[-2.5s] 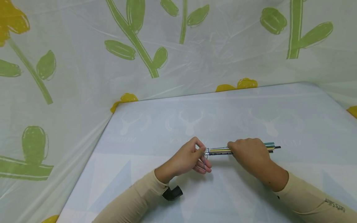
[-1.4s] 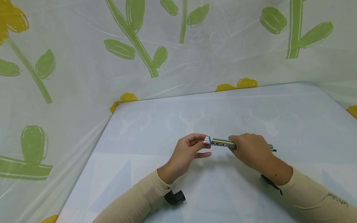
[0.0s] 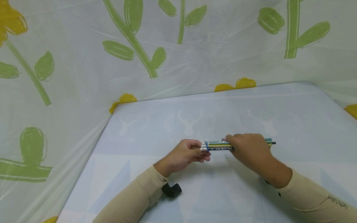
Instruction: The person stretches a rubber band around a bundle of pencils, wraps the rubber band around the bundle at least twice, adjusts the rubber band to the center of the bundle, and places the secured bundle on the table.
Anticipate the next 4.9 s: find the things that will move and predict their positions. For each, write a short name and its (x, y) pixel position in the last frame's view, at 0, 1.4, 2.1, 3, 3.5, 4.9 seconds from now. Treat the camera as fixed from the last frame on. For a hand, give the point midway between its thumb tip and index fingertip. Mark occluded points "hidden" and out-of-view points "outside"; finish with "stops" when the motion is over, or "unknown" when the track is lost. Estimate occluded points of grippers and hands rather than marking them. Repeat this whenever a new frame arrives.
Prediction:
bundle of pencils: (238, 145) (231, 153) (238, 145) (238, 147) (236, 150) (233, 154)
blue rubber band: (207, 146) (203, 158) (209, 145) (210, 147) (213, 151) (214, 155)
left hand: (206, 152) (206, 165) (207, 147) (212, 148) (216, 153) (218, 158)
right hand: (228, 146) (226, 156) (230, 150) (232, 152) (230, 154) (227, 158)

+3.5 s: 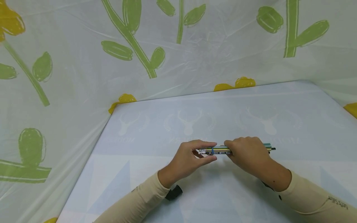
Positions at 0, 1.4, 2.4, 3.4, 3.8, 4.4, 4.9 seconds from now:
bundle of pencils: (235, 149) (233, 154) (236, 148) (233, 156) (234, 154) (234, 156) (234, 157)
blue rubber band: (213, 151) (213, 155) (216, 147) (216, 156) (217, 154) (218, 157) (218, 157)
left hand: (216, 153) (218, 158) (211, 150) (219, 159) (218, 156) (219, 159) (221, 160)
right hand: (230, 154) (227, 158) (230, 154) (226, 160) (227, 158) (227, 161) (225, 162)

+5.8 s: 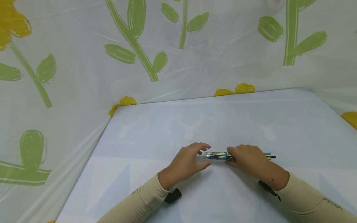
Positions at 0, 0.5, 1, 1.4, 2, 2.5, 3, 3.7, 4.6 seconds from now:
bundle of pencils: (238, 156) (238, 157) (236, 158) (235, 161) (234, 162) (231, 163) (226, 158) stops
blue rubber band: (225, 156) (225, 157) (221, 159) (220, 160) (223, 162) (222, 162) (217, 158) (215, 161) (218, 157)
left hand: (210, 156) (210, 158) (214, 160) (221, 163) (220, 164) (213, 164) (208, 160) (215, 162) (211, 160)

